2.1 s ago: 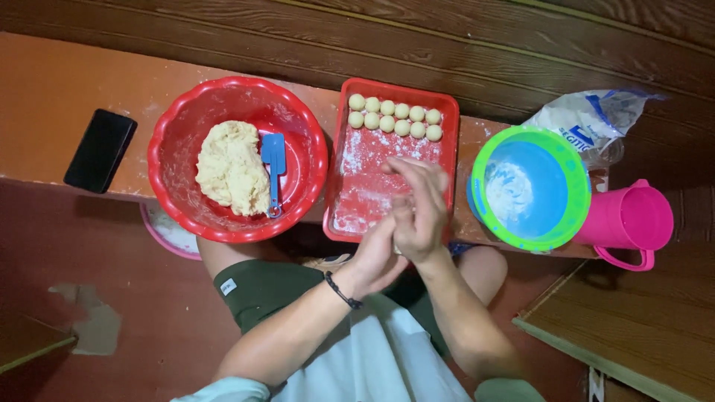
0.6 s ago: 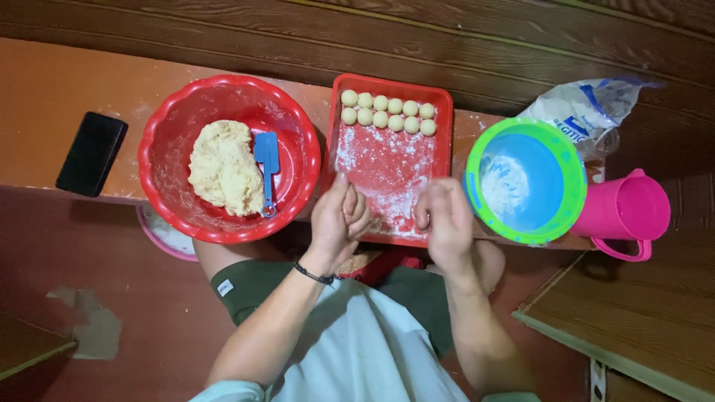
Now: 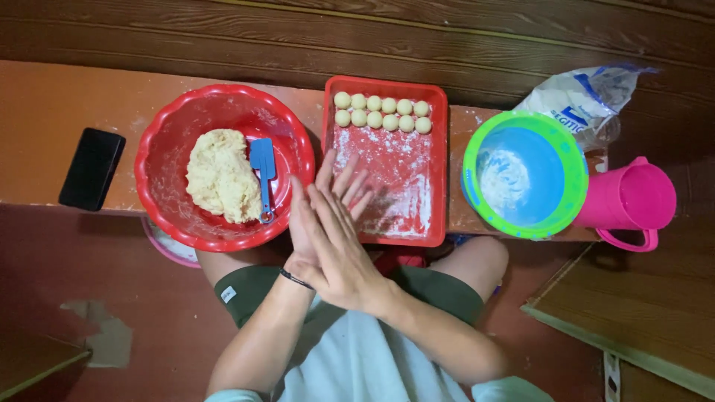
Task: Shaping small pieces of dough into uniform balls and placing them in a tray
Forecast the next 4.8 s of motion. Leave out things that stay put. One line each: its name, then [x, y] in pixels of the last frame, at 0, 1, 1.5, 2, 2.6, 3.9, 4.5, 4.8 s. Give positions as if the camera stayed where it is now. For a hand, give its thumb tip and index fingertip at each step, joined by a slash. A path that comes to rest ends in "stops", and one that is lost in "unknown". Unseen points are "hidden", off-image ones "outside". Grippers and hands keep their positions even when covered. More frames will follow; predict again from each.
small dough ball: hidden [343, 212] [358, 214] [376, 211] [387, 205] [382, 209] [388, 209] [391, 210]
left hand: [292, 178]/[331, 152] [334, 188]/[356, 197] [362, 220]/[363, 159] [378, 218]/[375, 199] [380, 214]/[377, 196] [386, 225]/[370, 205] [386, 220]/[376, 206] [388, 222]/[377, 208]
right hand: [293, 259]/[303, 196] [421, 171]/[407, 176] [369, 210]/[362, 210] [381, 219]/[382, 200] [400, 211]/[406, 203] [395, 226]/[401, 199] [397, 221]/[406, 200] [403, 219]/[411, 211]

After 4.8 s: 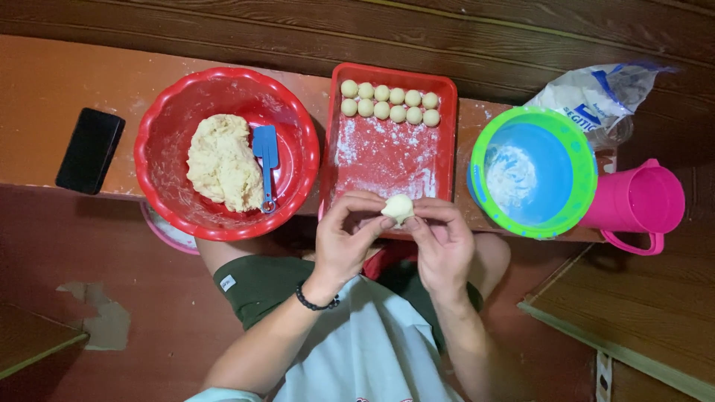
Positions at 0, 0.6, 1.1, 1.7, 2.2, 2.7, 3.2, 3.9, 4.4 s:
small dough ball: [398, 209] [409, 200] [415, 203] [398, 216] [396, 215] [366, 212] hidden hidden hidden
left hand: [395, 222]/[384, 207] [403, 229]/[404, 211] [392, 217]/[391, 192] [390, 205]/[396, 202] [399, 224]/[395, 195] [365, 198]/[381, 182] [347, 176]/[347, 225] [315, 208]/[362, 167] [369, 202]/[396, 181]
right hand: [410, 219]/[418, 210] [416, 216]/[417, 211] [421, 214]/[430, 204] [395, 226]/[405, 212] [407, 222]/[409, 209] [424, 225]/[423, 208] [412, 214]/[411, 197] [307, 279]/[311, 201] [375, 250]/[378, 174]

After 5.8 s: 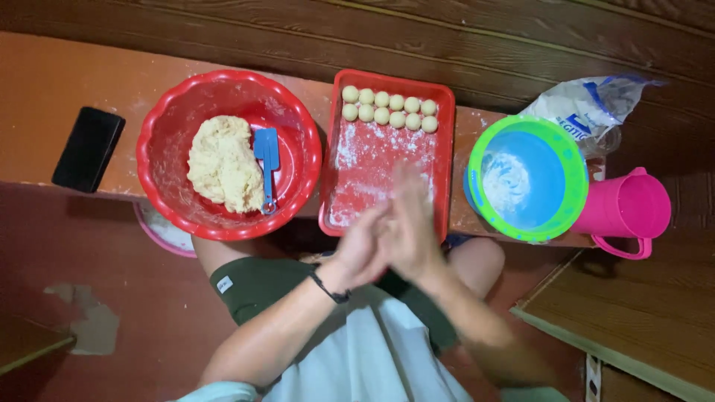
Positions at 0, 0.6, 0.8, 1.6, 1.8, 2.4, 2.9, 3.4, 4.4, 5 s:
small dough ball: hidden hidden hidden hidden hidden hidden [406, 216] [378, 233] [389, 229] [379, 229]
left hand: [385, 201]/[414, 192] [383, 212]/[410, 204] [379, 208]/[387, 192] [388, 218]/[407, 212] [395, 207]/[418, 222] [386, 197]/[409, 199] [393, 203]/[416, 194] [363, 185]/[407, 177] [364, 188]/[393, 160] [348, 184]/[395, 170]
right hand: [380, 223]/[395, 169] [372, 226]/[387, 182] [356, 237]/[369, 190] [353, 248]/[363, 185] [376, 217]/[380, 174] [377, 211]/[379, 182] [446, 195]/[441, 169] [370, 243]/[383, 208] [375, 247]/[399, 204] [385, 251]/[401, 215]

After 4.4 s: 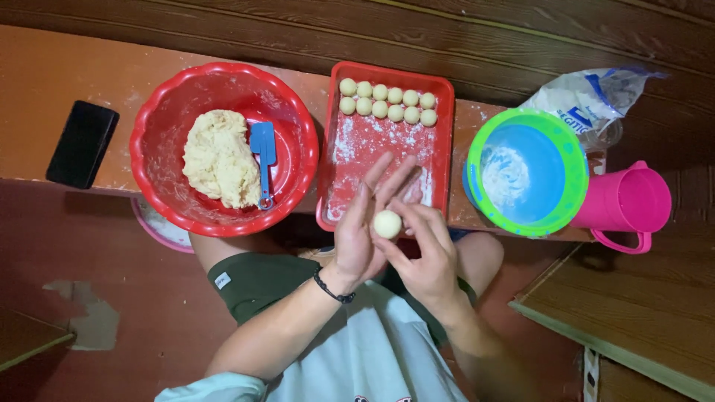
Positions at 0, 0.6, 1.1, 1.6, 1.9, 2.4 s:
small dough ball: [387, 224] [377, 224] [374, 228] [369, 227] [379, 221] [385, 225]
left hand: [362, 182]/[391, 153] [345, 178]/[393, 164] [346, 182]/[392, 175] [348, 181]/[388, 171] [367, 182]/[396, 169] [371, 180]/[410, 173]
right hand: [372, 242]/[397, 199] [383, 246]/[399, 210] [370, 247]/[369, 211] [366, 240]/[362, 210] [373, 238]/[379, 202] [379, 237]/[378, 207]

